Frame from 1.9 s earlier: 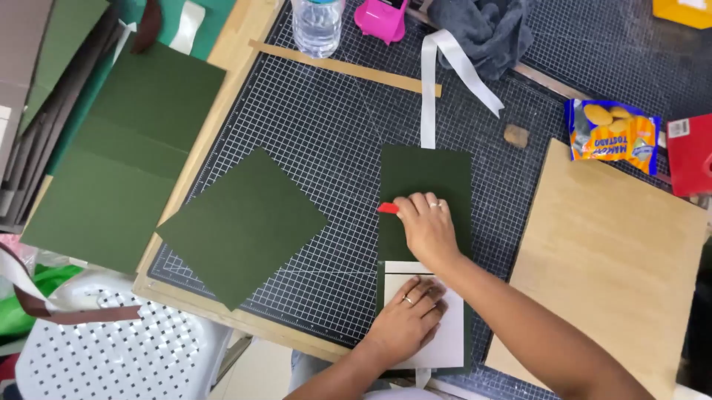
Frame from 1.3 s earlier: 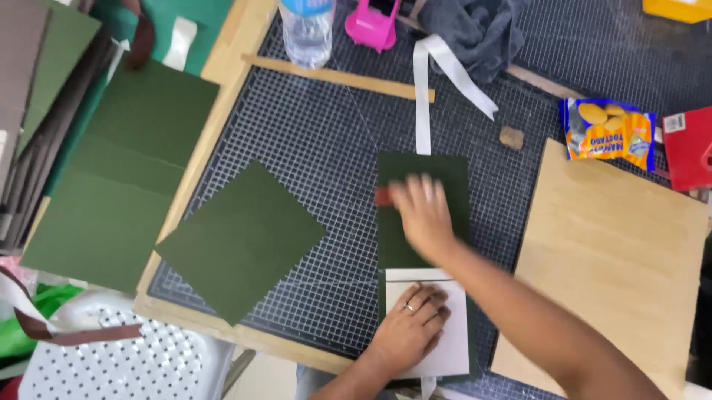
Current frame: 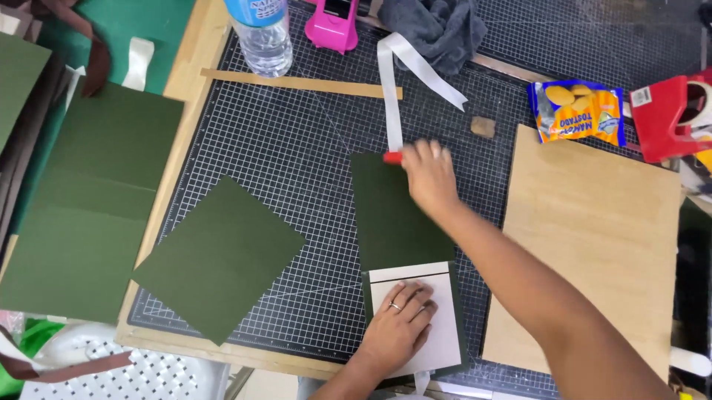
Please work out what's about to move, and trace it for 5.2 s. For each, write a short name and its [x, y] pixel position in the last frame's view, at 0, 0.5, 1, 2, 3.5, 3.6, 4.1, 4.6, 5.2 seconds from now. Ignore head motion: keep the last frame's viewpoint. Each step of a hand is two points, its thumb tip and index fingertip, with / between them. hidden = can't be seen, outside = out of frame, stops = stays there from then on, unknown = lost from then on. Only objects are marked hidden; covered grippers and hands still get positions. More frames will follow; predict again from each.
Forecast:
red plastic squeegee: [396, 158] [405, 180] [391, 157] [384, 151] [372, 209] [375, 247] [374, 251] [385, 184] [418, 237]
right hand: [408, 160]/[404, 153] [416, 188]/[410, 162] [399, 174]/[401, 142] [380, 163]/[395, 137] [397, 209]/[367, 196] [395, 240]/[365, 237] [399, 247]/[365, 240] [410, 188]/[380, 166] [448, 236]/[411, 227]

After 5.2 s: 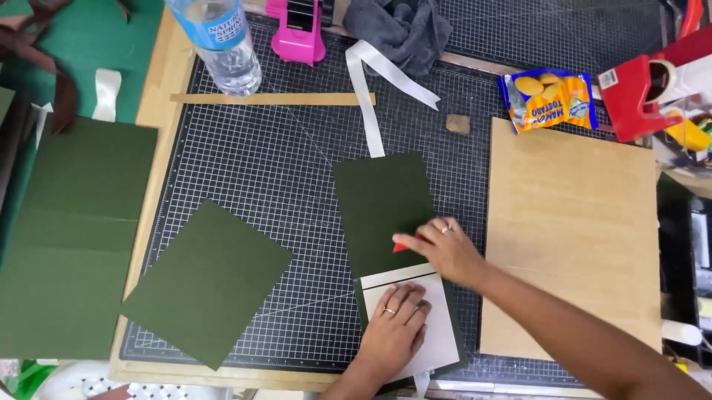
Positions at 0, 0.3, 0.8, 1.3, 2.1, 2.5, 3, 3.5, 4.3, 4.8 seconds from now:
red plastic squeegee: [405, 243] [396, 155] [407, 140] [395, 153] [381, 166] [377, 154] [409, 165] [357, 237] [427, 227] [428, 249]
left hand: [425, 324]/[429, 305] [424, 324]/[427, 305] [425, 322]/[428, 303] [424, 323]/[427, 305] [426, 323]/[428, 303] [425, 325]/[427, 304] [425, 325]/[428, 304] [421, 327]/[422, 290] [422, 322]/[425, 303] [422, 320]/[426, 300]
right hand: [435, 239]/[397, 234] [408, 156]/[391, 138] [416, 143]/[403, 126] [407, 162]/[399, 134] [396, 182]/[386, 150] [390, 167]/[383, 136] [427, 177]/[421, 149] [370, 246]/[353, 219] [435, 227]/[418, 213] [439, 247]/[419, 234]

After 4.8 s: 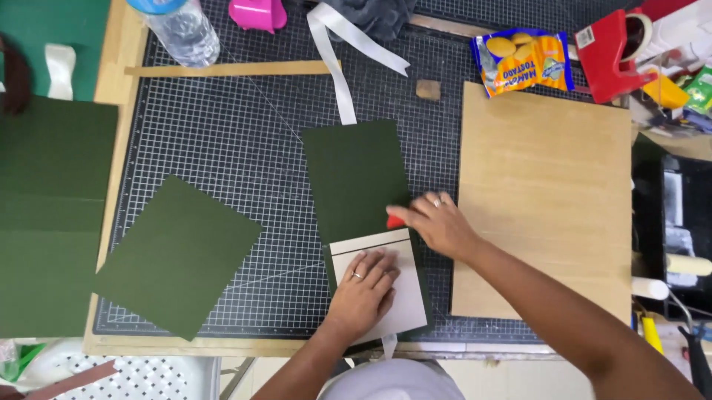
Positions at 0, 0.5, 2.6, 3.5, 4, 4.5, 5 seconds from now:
red plastic squeegee: [397, 219] [371, 224] [452, 167] stops
green folder with white panel and ribbon: [366, 231] [368, 233] [373, 241] [373, 241] [368, 239] [368, 245] [354, 241]
grey cloth: [365, 16] [365, 16] hidden [550, 36] [526, 94] [486, 127] [432, 111]
orange and blue snack packet: [523, 61] [523, 61] [523, 61] [523, 61] [523, 61] [542, 75] [543, 78]
left hand: [394, 289]/[398, 270] [394, 291]/[397, 273] [349, 143]/[338, 131] [341, 86]/[337, 84] [348, 121]/[338, 125] [364, 154]/[362, 114] [344, 174]/[331, 162]
right hand: [411, 217]/[391, 206] [383, 226]/[365, 212] unknown

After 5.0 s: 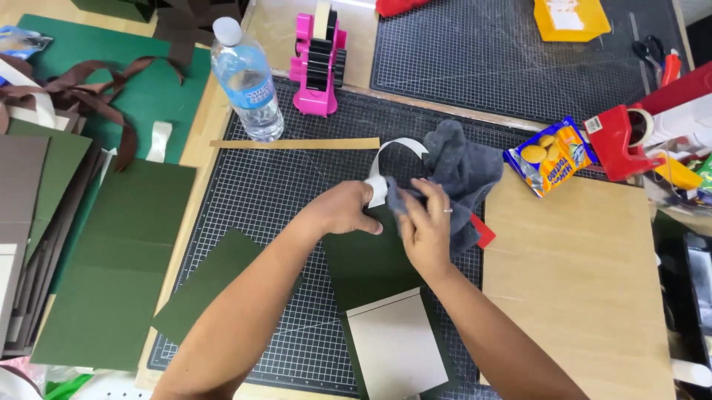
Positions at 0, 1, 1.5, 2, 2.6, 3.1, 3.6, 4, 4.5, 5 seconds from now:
green folder with white panel and ribbon: [382, 292] [374, 292] [366, 297] [360, 297] [361, 299] [358, 297] [359, 297] [364, 290] [383, 278] [362, 288]
grey cloth: [456, 183] [455, 179] [445, 203] [442, 191] [447, 190] [443, 195] [437, 204] [436, 204] [447, 199] [448, 214]
left hand: [378, 230]/[367, 218] [393, 227]/[376, 197] [384, 223]/[378, 210] [384, 232]/[376, 210] [381, 232]/[375, 209] [381, 235]/[371, 213] [367, 232]/[358, 218] [367, 208]/[350, 179] [371, 303]/[367, 289] [350, 300]/[349, 246]
right hand: [401, 208]/[401, 192] [449, 177]/[440, 173] [405, 263]/[400, 260] [399, 208]/[394, 208] [424, 195]/[418, 191] [424, 235]/[417, 228] [385, 265]/[390, 246] [401, 260]/[401, 246] [428, 241]/[427, 238] [462, 214]/[496, 195]

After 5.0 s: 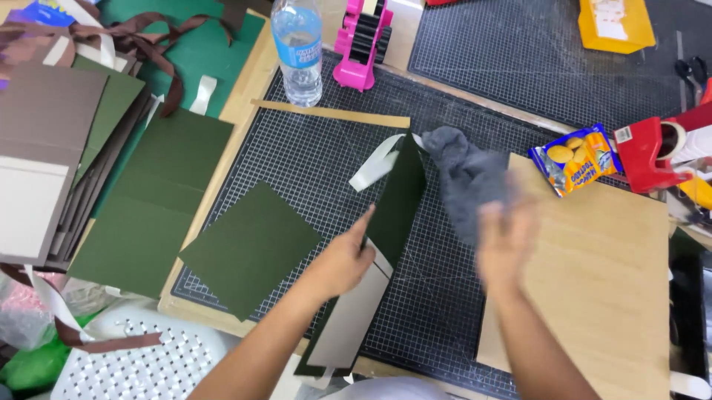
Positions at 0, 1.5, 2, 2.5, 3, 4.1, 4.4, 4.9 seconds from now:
red plastic squeegee: [494, 211] [494, 211] [494, 211] [486, 213] [448, 186] [416, 265] [427, 243] [479, 181]
green folder with white panel and ribbon: [378, 250] [372, 262] [367, 257] [379, 258] [372, 270] [363, 266] [368, 269] [387, 272]
grey cloth: [473, 181] [457, 170] [508, 107] [495, 113] stops
left hand: [369, 252]/[373, 204] [402, 213]/[403, 191] [367, 201]/[378, 176] [368, 206]/[368, 185] [366, 212]/[363, 194] [350, 209]/[347, 196] [356, 211]/[354, 195] [381, 216]/[375, 204]
right hand: [485, 188]/[520, 176] [402, 136]/[410, 156] [594, 3]/outside [478, 228]/[493, 210] [448, 199]/[450, 172] [425, 271]/[420, 253] [434, 249]/[430, 231] [466, 195]/[488, 168]

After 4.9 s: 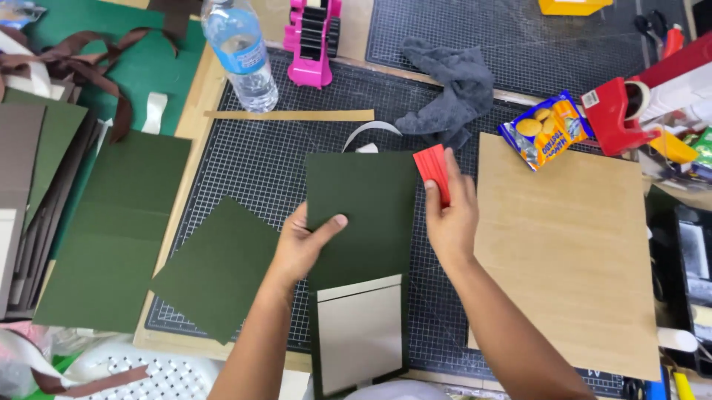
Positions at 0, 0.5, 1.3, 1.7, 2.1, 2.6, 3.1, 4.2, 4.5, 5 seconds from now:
red plastic squeegee: [434, 173] [430, 162] [368, 163] [382, 150] [372, 163] [358, 189] [348, 263] [396, 235] [376, 198] [360, 244]
green folder with white panel and ribbon: [359, 276] [371, 277] [375, 270] [377, 270] [379, 271] [382, 279] [378, 272] [376, 271] [370, 268] [369, 272]
left hand: [346, 219]/[339, 206] [369, 221]/[366, 208] [384, 212]/[380, 199] [387, 210]/[385, 192] [387, 216]/[385, 190] [298, 199]/[369, 192] [307, 191]/[363, 191] [396, 63]/[376, 35] [391, 298]/[387, 273] [393, 312]/[385, 291]
right hand: [432, 183]/[449, 153] [424, 175]/[445, 144] [375, 176]/[378, 139] [403, 162]/[398, 126] [398, 169]/[385, 144] [383, 190]/[367, 173] [371, 260]/[351, 252] [399, 241]/[407, 227] [385, 200]/[387, 190] [375, 240]/[371, 229]

